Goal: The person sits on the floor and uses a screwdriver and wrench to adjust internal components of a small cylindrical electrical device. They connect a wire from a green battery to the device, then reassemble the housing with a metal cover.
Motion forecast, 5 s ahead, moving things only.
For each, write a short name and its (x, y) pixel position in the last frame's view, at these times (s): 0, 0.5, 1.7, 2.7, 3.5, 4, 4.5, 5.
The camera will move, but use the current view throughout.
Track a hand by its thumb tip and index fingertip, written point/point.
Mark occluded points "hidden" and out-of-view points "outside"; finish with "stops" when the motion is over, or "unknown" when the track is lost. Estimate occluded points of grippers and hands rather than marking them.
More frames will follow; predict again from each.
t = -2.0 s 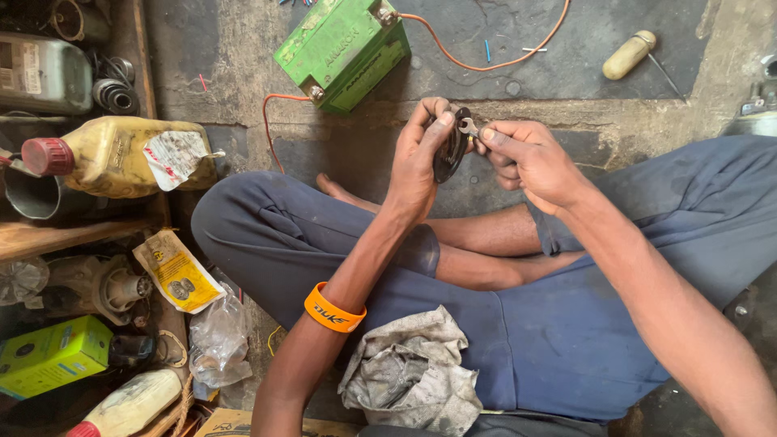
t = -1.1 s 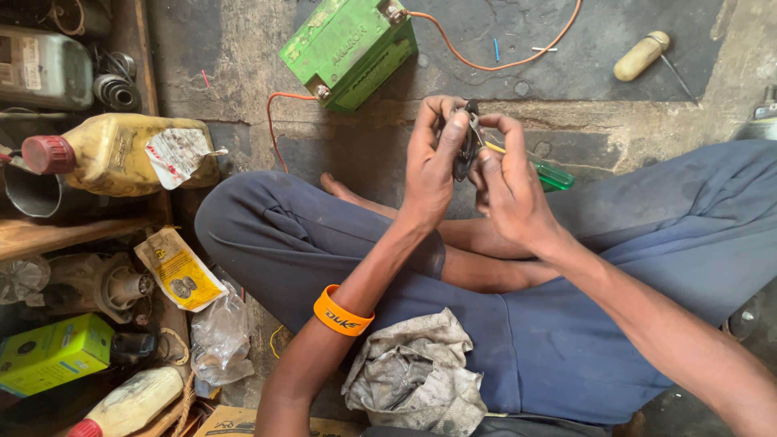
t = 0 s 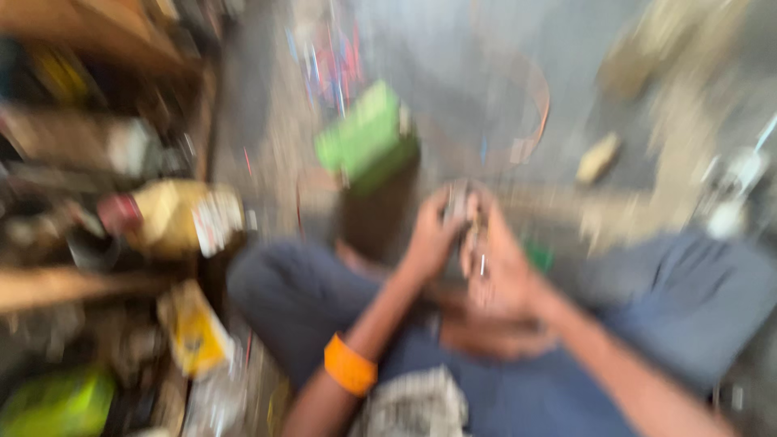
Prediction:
round black horn housing: (458, 212) (456, 202) (466, 215) (469, 214) (455, 216) (459, 230) (469, 234) (472, 238)
small steel open-end wrench: (482, 249) hidden (496, 213) (514, 224) (506, 201) (508, 218) (501, 222) (502, 229)
left hand: (470, 212)/(462, 183) (483, 206)/(457, 176) (485, 229)/(469, 189) (489, 224)/(470, 180) (437, 187)/(470, 184) (438, 187)/(492, 211) (462, 196)/(497, 226) (468, 195)/(497, 236)
right hand: (467, 239)/(479, 190) (470, 223)/(465, 224) (517, 218)/(490, 199) (515, 209)/(482, 201) (518, 205)/(494, 197) (518, 221)/(510, 210) (518, 222)/(502, 212) (516, 228)/(501, 219)

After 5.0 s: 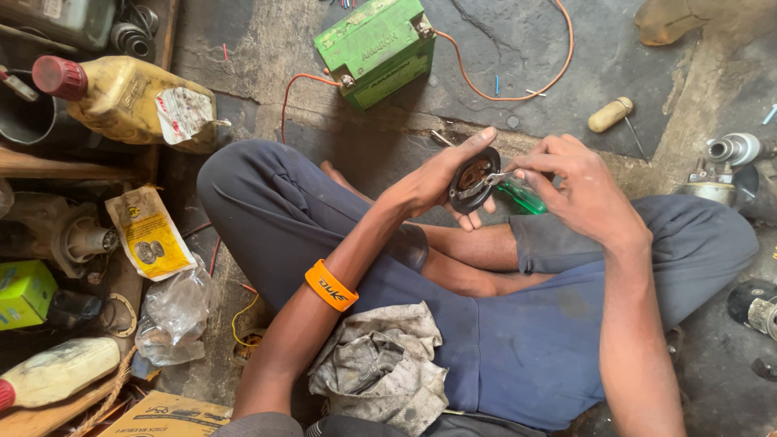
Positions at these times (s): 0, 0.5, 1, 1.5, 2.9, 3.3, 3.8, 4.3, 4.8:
round black horn housing: (474, 180) (468, 188) (465, 192) (465, 194) (465, 191) (465, 183) (464, 180) (470, 167) (463, 172)
small steel open-end wrench: (507, 175) (498, 184) (492, 187) (499, 187) (494, 188) (499, 179) (510, 166) (515, 172) (502, 173)
left hand: (482, 128)/(498, 183) (483, 135)/(491, 197) (489, 148)/(481, 210) (483, 162)/(488, 199) (483, 161)/(485, 194) (481, 150)/(488, 188) (482, 140)/(491, 171) (471, 131)/(494, 157) (466, 138)/(481, 148)
right hand: (523, 176)/(510, 164) (505, 189)/(501, 175) (488, 200)/(492, 184) (489, 196)/(499, 181) (492, 195)/(501, 186) (496, 186)/(507, 174) (514, 173)/(514, 160) (516, 170)/(515, 164) (503, 172)/(502, 170)

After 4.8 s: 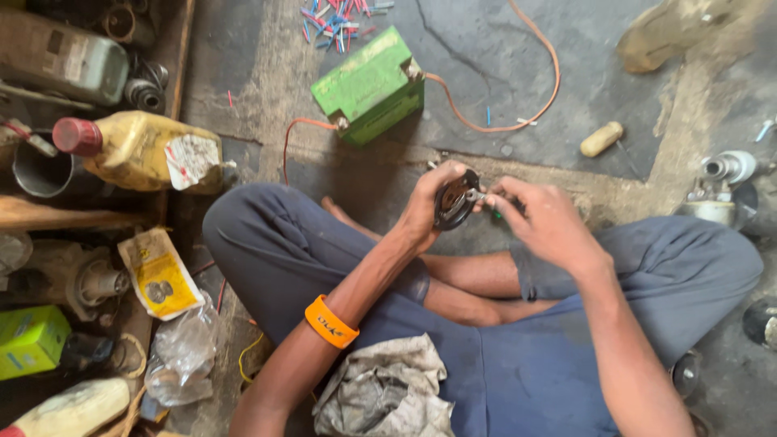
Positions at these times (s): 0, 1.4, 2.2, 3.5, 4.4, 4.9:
round black horn housing: (455, 199) (446, 193) (452, 184) (459, 208) (463, 203) (452, 204)
small steel open-end wrench: (492, 199) (468, 193) hidden (503, 205) (498, 206) (485, 210)
left hand: (456, 167)/(471, 175) (441, 166)/(466, 167) (467, 187)/(470, 163) (464, 167)/(486, 184) (462, 165)/(490, 182) (456, 180)/(478, 188)
right hand: (492, 199)/(492, 196) (476, 194)/(476, 214) (477, 196)/(475, 214) (502, 209)/(498, 196) (502, 208)/(497, 195) (478, 211)/(482, 210)

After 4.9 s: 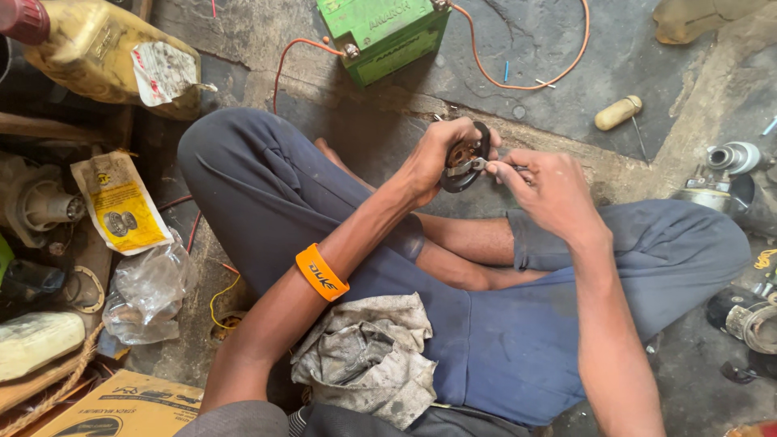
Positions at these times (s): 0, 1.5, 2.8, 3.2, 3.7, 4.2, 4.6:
round black horn housing: (465, 157) (461, 154) (456, 135) (469, 150) (477, 155) stops
small steel open-end wrench: (500, 168) (486, 163) (496, 150) (541, 154) stops
left hand: (475, 130)/(496, 143) (464, 144)/(490, 141) (448, 113)/(484, 92) (454, 114)/(505, 105) (463, 117)/(518, 109) stops
right hand: (493, 167)/(497, 167) (480, 161)/(497, 190) (508, 150)/(506, 179) (540, 155)/(539, 139) (532, 157)/(531, 137) stops

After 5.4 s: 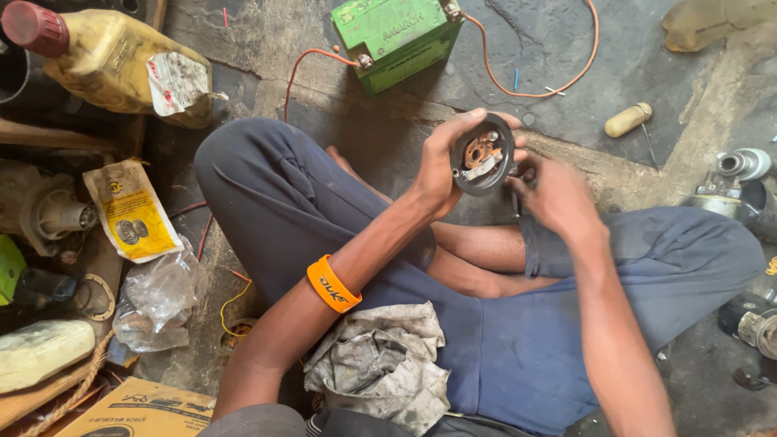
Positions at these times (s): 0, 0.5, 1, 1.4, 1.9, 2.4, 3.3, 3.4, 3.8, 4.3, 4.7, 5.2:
small steel open-end wrench: (517, 194) (487, 199) (513, 175) (540, 150) (523, 165) (523, 166) (521, 165) (521, 165) (518, 162) (518, 163) (521, 162) (531, 163)
left hand: (474, 111)/(514, 122) (478, 116)/(492, 132) (480, 121)/(495, 131) (488, 128)/(494, 149) (491, 130)/(491, 161) (496, 134)/(488, 160) (496, 130)/(497, 140) (496, 130)/(497, 140) (496, 131)/(494, 139) (496, 131)/(497, 137) (496, 130)/(497, 134) (486, 110)/(507, 147)
right hand: (512, 180)/(522, 172) (495, 188)/(502, 181) (484, 193)/(488, 183) (537, 160)/(531, 149) (516, 165)/(510, 152) (515, 166)/(512, 155) (512, 164)/(510, 159) (514, 164)/(513, 157) (512, 165)/(517, 156) (509, 161)/(516, 155) (507, 157)/(518, 157) (517, 158)/(522, 155)

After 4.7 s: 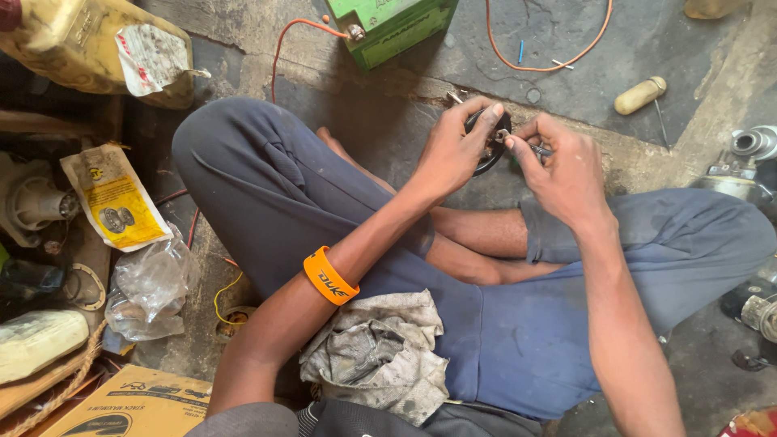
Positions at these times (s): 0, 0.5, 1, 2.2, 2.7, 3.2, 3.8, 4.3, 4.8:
round black horn housing: (488, 140) (490, 145) (505, 137) (484, 157) (484, 147) (484, 139) (481, 133) (478, 132) (482, 138)
small steel open-end wrench: (523, 144) (534, 145) (544, 143) (527, 151) (521, 146) (512, 146) (498, 143) (494, 143) (503, 143)
left hand: (498, 110)/(498, 115) (487, 88)/(509, 129) (488, 106)/(511, 114) (504, 113)/(493, 129) (495, 108)/(490, 123) stops
right hand: (509, 139)/(521, 139) (520, 140)/(525, 137) (531, 143)/(522, 145) (513, 148)/(517, 137) (510, 143)/(516, 145) (503, 145)/(508, 151) (501, 138)/(504, 158) (497, 140)/(496, 166) (507, 143)/(501, 161)

